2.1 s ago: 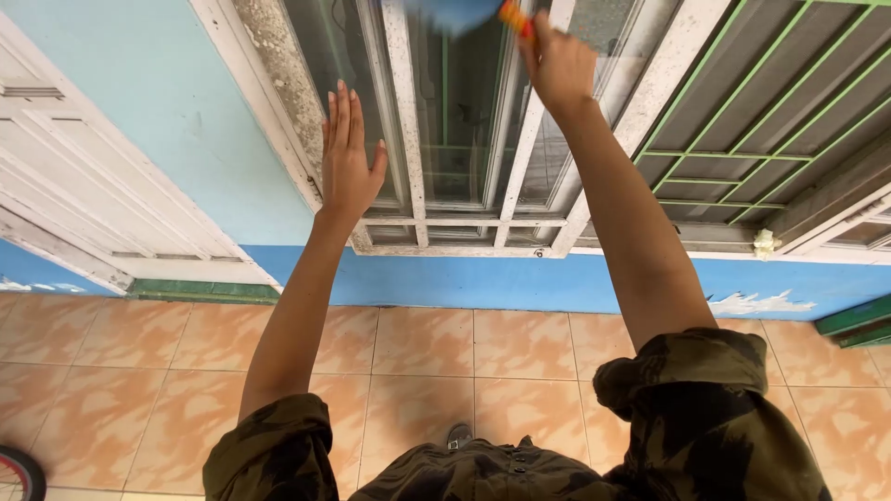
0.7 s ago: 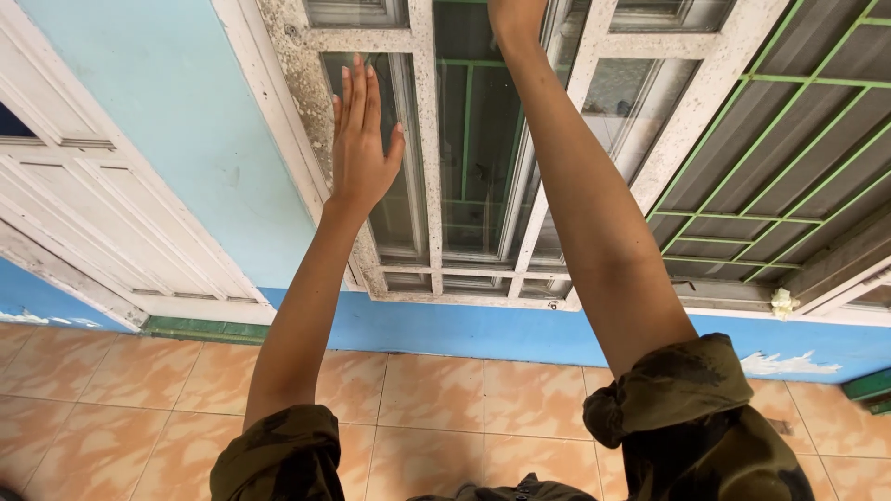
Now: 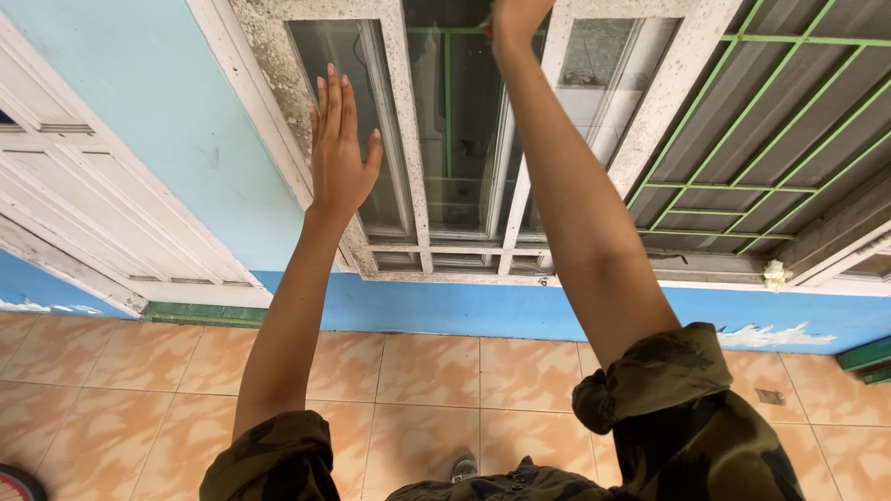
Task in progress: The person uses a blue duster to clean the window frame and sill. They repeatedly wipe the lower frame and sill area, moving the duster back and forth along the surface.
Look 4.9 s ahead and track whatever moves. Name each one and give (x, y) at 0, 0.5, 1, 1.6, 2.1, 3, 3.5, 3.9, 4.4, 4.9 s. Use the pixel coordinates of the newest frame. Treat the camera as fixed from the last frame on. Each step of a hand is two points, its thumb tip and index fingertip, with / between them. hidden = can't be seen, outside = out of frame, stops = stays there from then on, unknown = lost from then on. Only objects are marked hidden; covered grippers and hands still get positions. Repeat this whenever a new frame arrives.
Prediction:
blue fluffy duster with orange handle: hidden (432, 25) hidden hidden (472, 100) (448, 74) (535, 41) (391, 80) (367, 46) (372, 95)
left hand: (373, 128)/(346, 78) (449, 131)/(433, 82) (500, 134)/(493, 83) (499, 162)/(487, 115) (491, 170)/(479, 122) (440, 166)/(424, 120) (415, 163)/(399, 117) (404, 167)/(385, 121) (375, 175)/(353, 132) (345, 195)/(321, 154)

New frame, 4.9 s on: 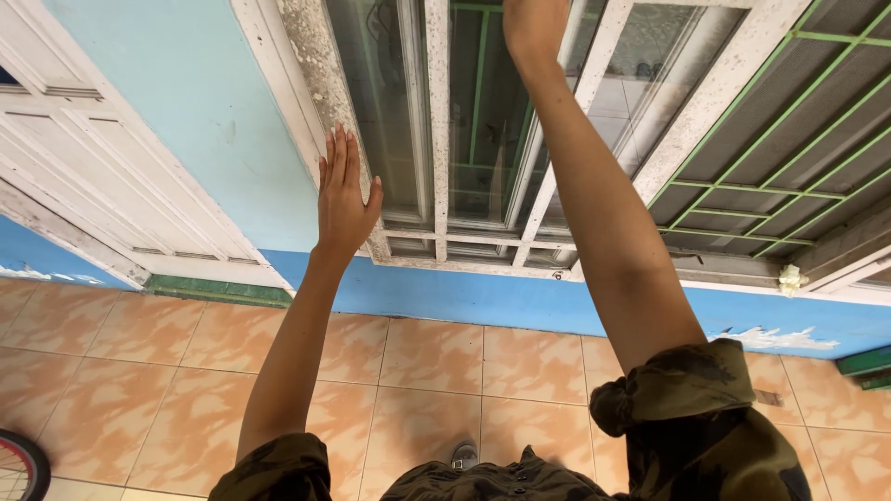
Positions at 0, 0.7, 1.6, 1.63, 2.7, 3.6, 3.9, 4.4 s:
blue fluffy duster with orange handle: (406, 72) (407, 132) (458, 198) (453, 186) (435, 227) (425, 259) (411, 250) (417, 271)
left hand: (376, 177)/(354, 133) (392, 226)/(370, 190) (420, 281)/(396, 248) (421, 284)/(397, 251) (416, 306)/(392, 276) (407, 325)/(386, 296) (406, 331)/(387, 303) (408, 347)/(390, 318)
right hand: outside/(520, 6) (508, 125)/(525, 118) (543, 185)/(547, 175) (542, 178)/(548, 168) (507, 227)/(514, 220) (486, 266)/(495, 260) (478, 272)/(489, 265) (477, 285)/(488, 282)

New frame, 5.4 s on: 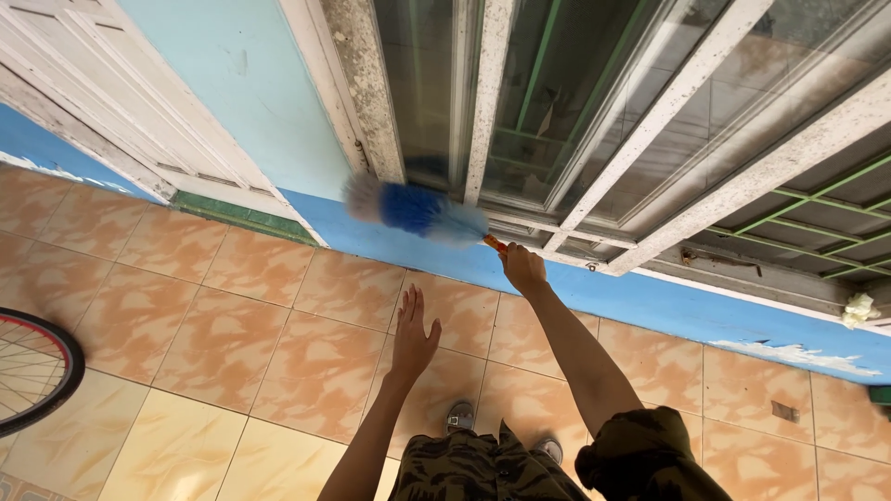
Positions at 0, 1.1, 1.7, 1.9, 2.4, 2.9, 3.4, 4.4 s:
blue fluffy duster with orange handle: (433, 213) (480, 78) (512, 137) (628, 31) (560, 214) (643, 33) (655, 88) (777, 26)
left hand: (437, 322)/(422, 288) (483, 328)/(461, 292) (491, 334)/(469, 297) (497, 332)/(477, 294) (519, 332)/(501, 296) (551, 321)/(534, 285) (568, 317)/(551, 281) (604, 326)/(590, 286)
right hand: (501, 255)/(513, 256) (562, 168)/(574, 165) (636, 160)/(650, 159) (715, 85)/(738, 73) (652, 229)/(665, 222) (817, 67)/(842, 86) (768, 158)/(790, 158) (806, 157)/(823, 161)

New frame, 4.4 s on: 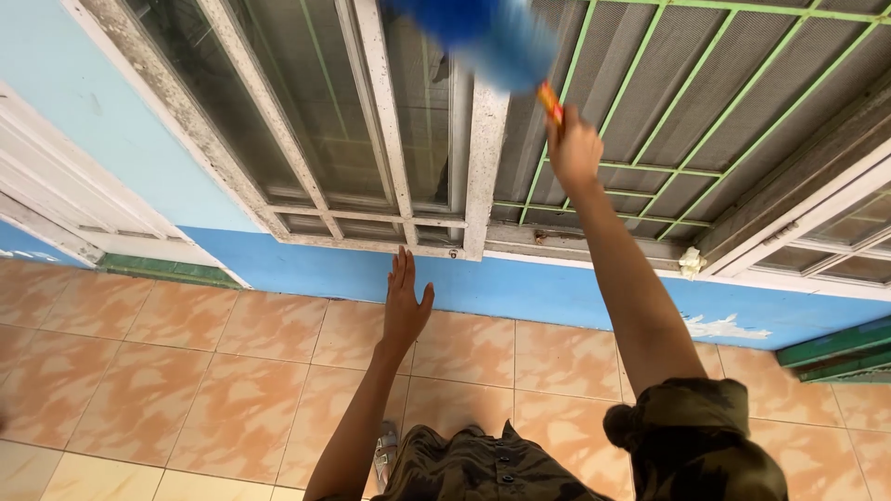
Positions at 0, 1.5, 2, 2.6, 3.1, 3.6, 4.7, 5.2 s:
blue fluffy duster with orange handle: (484, 22) (513, 163) (513, 174) (512, 187) (493, 274) (501, 289) (536, 300) (549, 297)
left hand: (429, 285)/(410, 251) (446, 297)/(434, 265) (447, 277)/(436, 240) (431, 308)/(427, 272) (420, 347)/(423, 313) (420, 364)/(425, 329) (485, 379)/(485, 345) (502, 380)/(499, 347)
right hand: (548, 119)/(563, 120) (488, 250)/(490, 259) outside (477, 272)/(475, 287) (463, 341)/(464, 358) (477, 348)/(484, 363) (522, 363)/(525, 378) (535, 359)/(536, 375)

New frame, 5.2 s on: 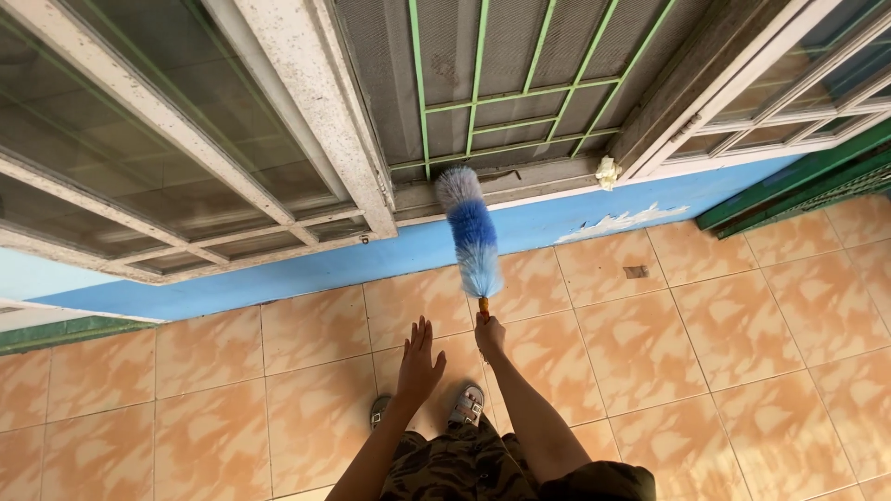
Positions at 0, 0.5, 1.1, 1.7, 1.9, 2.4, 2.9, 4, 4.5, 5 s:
blue fluffy duster with orange handle: (475, 244) (450, 253) (440, 256) (448, 254) (455, 259) (474, 247) (548, 247) (540, 246) (523, 240) (462, 257)
left hand: (444, 352)/(432, 320) (451, 355)/(438, 323) (447, 348)/(435, 316) (441, 347)/(435, 312) (439, 347)/(434, 313) (456, 340)/(450, 305) (498, 342)/(490, 308) (553, 324)/(542, 293) (528, 327)/(512, 298) (490, 338)/(469, 312)
right hand: (475, 311)/(481, 323) (464, 320)/(472, 330) (458, 324)/(467, 334) (461, 328)/(467, 338) (468, 331)/(476, 342) (486, 322)/(492, 333) (542, 317)/(544, 328) (572, 311)/(578, 321) (543, 311)/(549, 320) (505, 318)/(514, 323)

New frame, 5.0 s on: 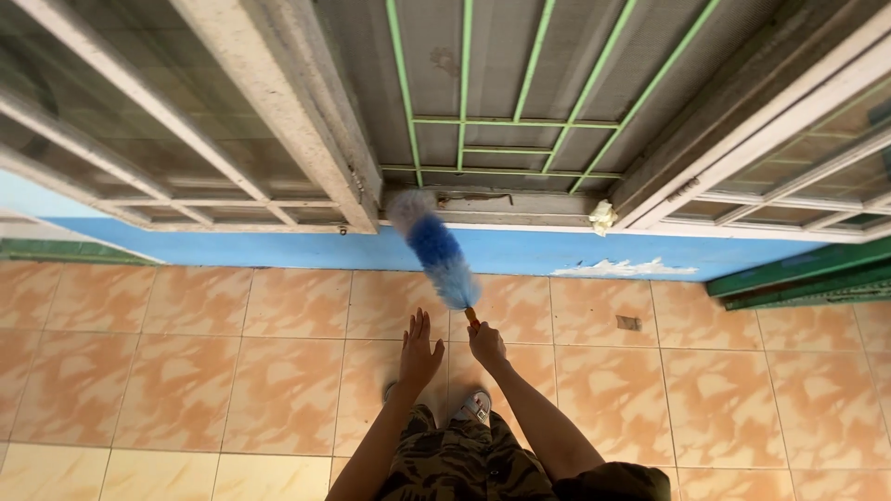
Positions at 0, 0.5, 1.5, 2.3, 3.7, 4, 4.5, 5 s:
blue fluffy duster with orange handle: (440, 257) (411, 238) outside outside (229, 15) (251, 28) (346, 182) (385, 225)
left hand: (441, 341)/(428, 311) (405, 337)/(389, 307) (322, 177)/(285, 123) (273, 144)/(208, 75) (330, 247)/(291, 212) (372, 272)/(338, 241) (393, 316)/(360, 291) (388, 325)/(356, 305)
right hand: (467, 326)/(476, 334) (434, 317)/(441, 328) (314, 52)/(323, 70) outside (386, 71)/(402, 60) (390, 98)/(408, 88) (435, 196)/(448, 189) (449, 228)/(462, 223)

